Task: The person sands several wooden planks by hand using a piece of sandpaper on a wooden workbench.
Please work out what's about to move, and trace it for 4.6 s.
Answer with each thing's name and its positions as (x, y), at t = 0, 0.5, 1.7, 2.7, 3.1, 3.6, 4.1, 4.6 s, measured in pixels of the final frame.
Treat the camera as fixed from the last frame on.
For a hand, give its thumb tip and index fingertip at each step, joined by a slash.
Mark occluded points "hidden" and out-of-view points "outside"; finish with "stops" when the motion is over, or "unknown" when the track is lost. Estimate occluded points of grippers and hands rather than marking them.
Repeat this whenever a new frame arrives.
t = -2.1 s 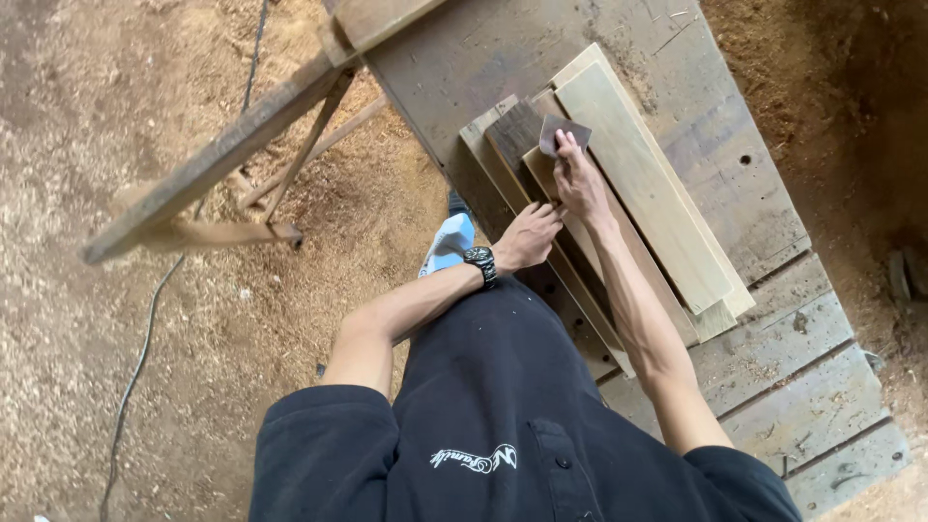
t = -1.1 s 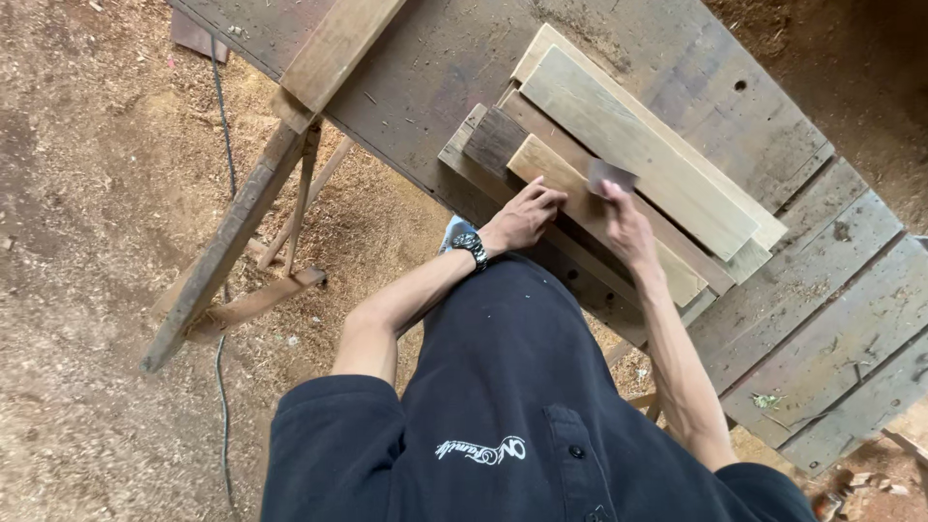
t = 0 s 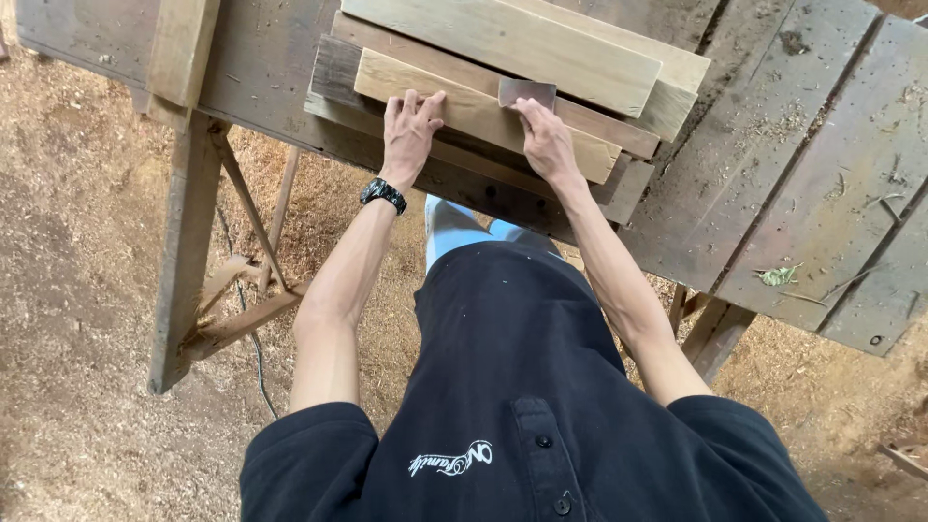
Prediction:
dark brown sandpaper piece: (526, 96) (590, 120) (504, 97) (531, 100) (549, 102) (569, 100) (559, 90) (542, 109)
narrow light wooden plank: (486, 117) (498, 121) (459, 109) (425, 99) (425, 99) (421, 87) stops
left hand: (435, 118)/(439, 92) (445, 122)/(447, 94) (423, 120)/(426, 90) (442, 180)/(463, 159) (413, 172)/(426, 166) (415, 125)/(435, 95) (409, 113)/(436, 93) (399, 120)/(435, 103)
right hand: (522, 116)/(516, 107) (582, 138)/(575, 129) (496, 123)/(486, 111) (506, 120)/(510, 117) (528, 123)/(534, 107) (545, 114)/(566, 86) (537, 96)/(559, 79) (514, 114)/(538, 97)

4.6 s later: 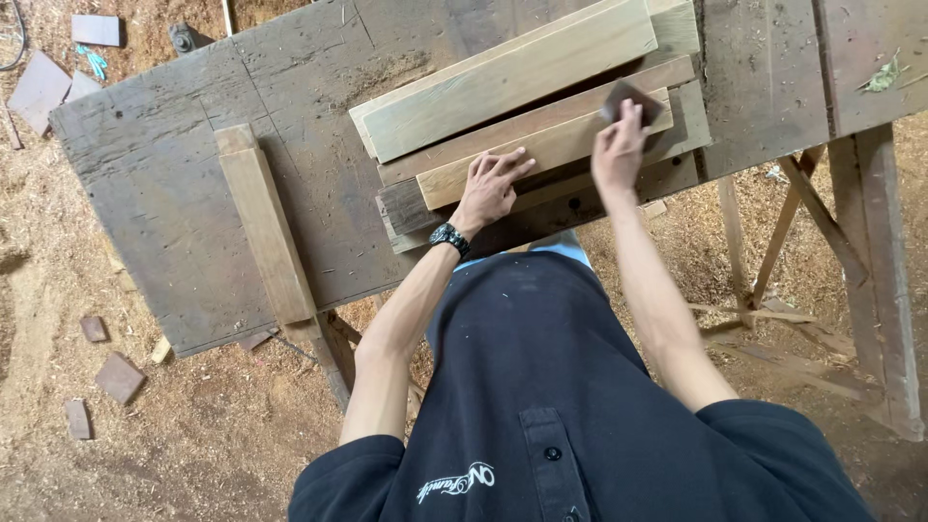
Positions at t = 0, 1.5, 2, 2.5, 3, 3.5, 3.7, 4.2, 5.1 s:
dark brown sandpaper piece: (631, 106) (620, 130) (656, 117) (630, 115) (579, 108) (573, 104) (646, 86) (643, 80) (628, 76)
narrow light wooden plank: (545, 149) (566, 146) (582, 142) (556, 153) (538, 143) (516, 143) (517, 145) (513, 143) (541, 123)
left hand: (509, 191)/(533, 160) (517, 182)/(515, 169) (537, 175)/(535, 160) (537, 179)/(536, 164) (519, 195)/(537, 157) (508, 206)/(525, 158) (508, 206)/(526, 158) (509, 204)/(515, 156) (506, 185)/(506, 148)
right hand: (604, 126)/(621, 98) (618, 160)/(618, 153) (654, 140)/(654, 117) (630, 134)/(624, 121) (582, 136)/(569, 130) (582, 123)/(570, 117) (632, 104)/(626, 91) (630, 98)/(621, 89) (630, 102)/(616, 93)

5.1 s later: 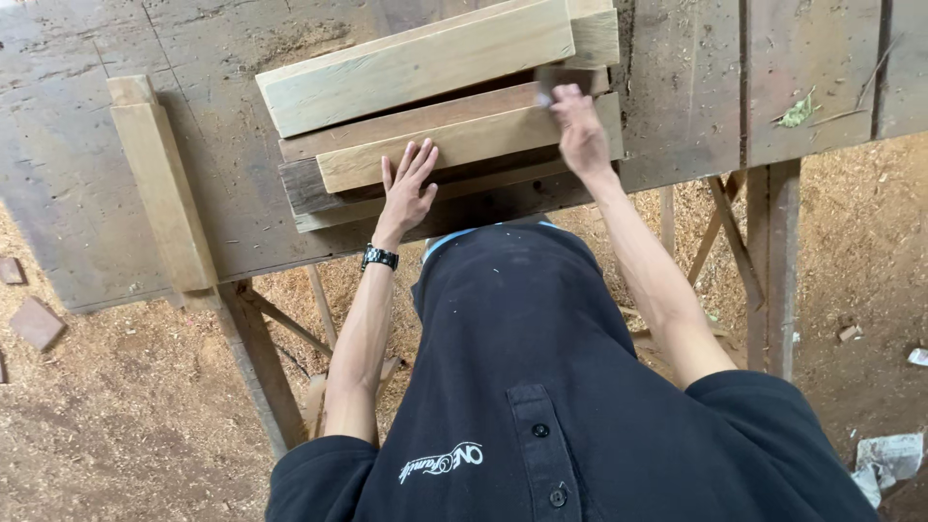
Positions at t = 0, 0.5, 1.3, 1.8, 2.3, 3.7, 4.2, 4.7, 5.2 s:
dark brown sandpaper piece: (563, 87) (589, 102) (572, 94) (562, 104) (543, 79) (528, 59) (500, 60) (521, 55) (530, 71)
narrow light wooden plank: (451, 145) (455, 148) (447, 139) (449, 136) (429, 111) (398, 101) (390, 101) (393, 100) (397, 107)
left hand: (436, 188)/(436, 149) (443, 179)/(443, 145) (438, 171)/(440, 137) (451, 172)/(443, 132) (418, 121)/(419, 107) (377, 118)/(402, 95) stops
right hand: (563, 115)/(550, 103) (592, 127)/(582, 115) (566, 122)/(567, 94) (549, 126)/(565, 97) (531, 101)/(538, 82) (514, 71)/(531, 56) (492, 80)/(504, 54) (505, 78)/(519, 55) (507, 83)/(522, 70)

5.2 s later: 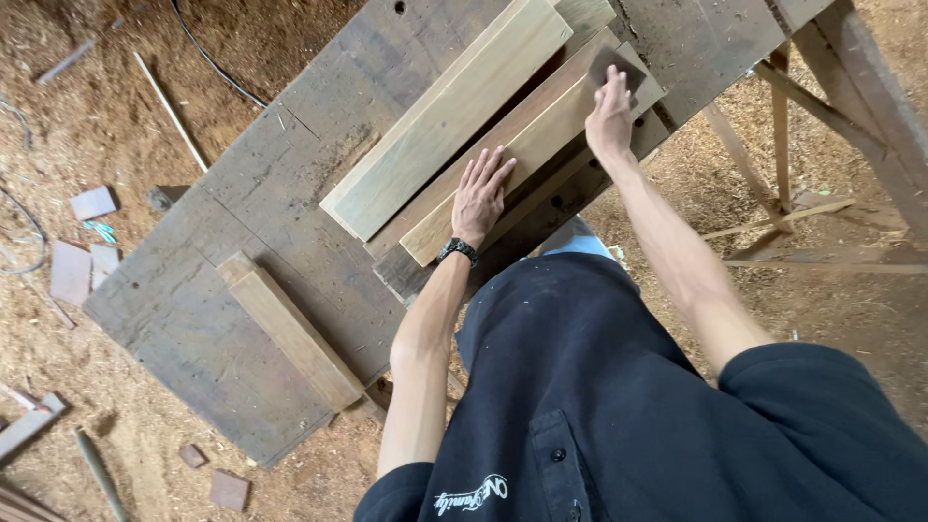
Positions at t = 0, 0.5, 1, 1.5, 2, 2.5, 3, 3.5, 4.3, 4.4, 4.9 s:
dark brown sandpaper piece: (616, 73) (557, 126) (568, 124) (610, 96) (608, 94) (627, 92) (603, 106) (605, 119) (582, 153) (614, 133) (519, 202)
narrow light wooden plank: (512, 165) (505, 163) (506, 164) (507, 160) (509, 163) (524, 160) (527, 159) (527, 166) (531, 167) (534, 168) (538, 171)
left hand: (500, 188)/(512, 158) (497, 182)/(507, 154) (496, 182)/(508, 154) (502, 181)/(514, 154) (502, 183)/(513, 155) (517, 177)/(529, 150) (526, 173)/(538, 142) (526, 171)/(540, 145) (510, 189)/(519, 160) (501, 200)/(503, 177) (479, 237)/(462, 206)
right hand: (598, 93)/(607, 75) (562, 145)/(558, 112) (568, 148)/(568, 114) (602, 126)/(607, 94) (590, 123)/(603, 88) (613, 121)/(613, 88) (614, 121)/(600, 102) (623, 136)/(606, 137) (622, 153)/(604, 166) (651, 129)/(635, 144) (546, 208)/(537, 217)

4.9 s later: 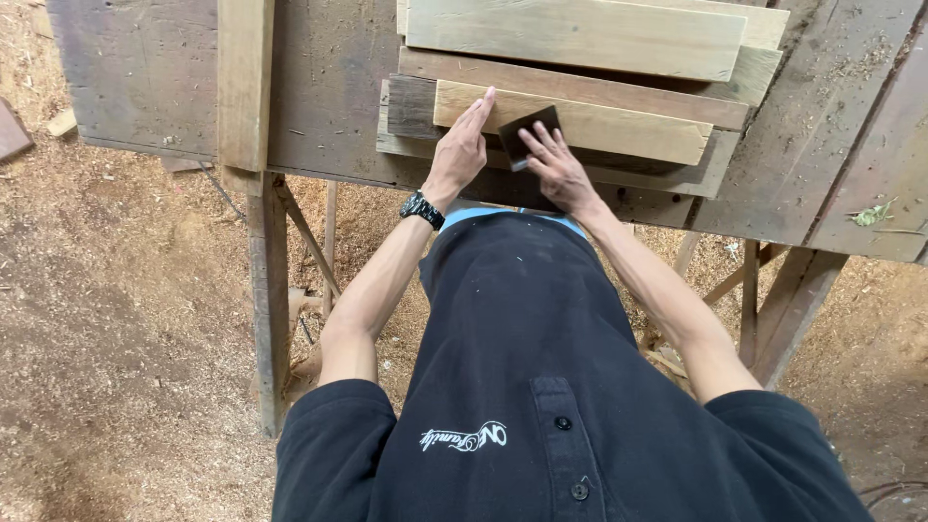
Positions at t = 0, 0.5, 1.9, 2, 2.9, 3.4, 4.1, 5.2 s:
dark brown sandpaper piece: (531, 136) (605, 136) (539, 121) (528, 120) (506, 102) (640, 97) (675, 89) (651, 81)
narrow light wooden plank: (571, 123) (586, 121) (545, 96) (545, 96) (560, 105) (568, 103) (563, 83) (547, 67)
left hand: (476, 135)/(491, 89) (455, 147)/(470, 103) (407, 175)/(397, 150) (409, 177)/(400, 152) (431, 117)/(432, 67) (432, 119)/(438, 70) (444, 116)/(430, 63) (537, 97)/(555, 32)
right hand: (547, 163)/(533, 164) (615, 159)/(597, 158) (558, 146)/(546, 146) (551, 147)/(537, 146) (524, 130)/(505, 126) (627, 124)/(626, 106) (661, 110)/(664, 95) (619, 99)/(632, 73)

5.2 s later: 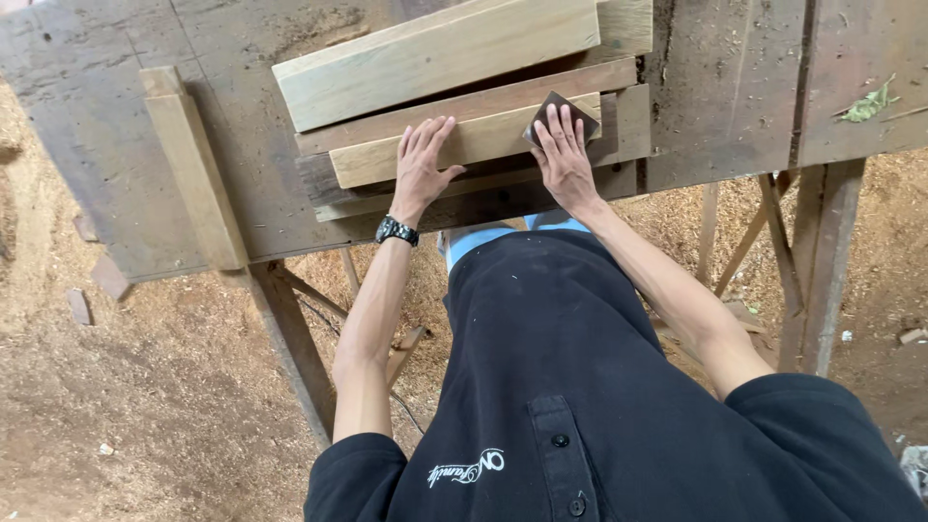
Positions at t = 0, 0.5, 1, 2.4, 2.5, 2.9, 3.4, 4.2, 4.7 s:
dark brown sandpaper piece: (560, 123) (527, 105) (515, 74) (518, 71) (537, 66) (491, 109) (489, 134) (462, 158) (466, 149)
narrow light wooden plank: (467, 141) (472, 126) (467, 120) (461, 123) (458, 125) (450, 131) (470, 139) (442, 162) (440, 161)
left hand: (462, 170)/(451, 117) (461, 160)/(443, 108) (464, 157)/(436, 111) (457, 158)/(439, 115) (455, 157)/(436, 112) (446, 164)/(428, 113) (449, 162)/(456, 112) (427, 182)/(434, 125) (422, 192)/(427, 130)
right hand: (536, 149)/(539, 123) (500, 121)/(507, 93) (495, 95)/(498, 64) (508, 95)/(497, 66) (513, 81)/(516, 54) (474, 131)/(472, 106) (467, 144)/(471, 123) (442, 179)/(449, 147) (454, 158)/(458, 130)

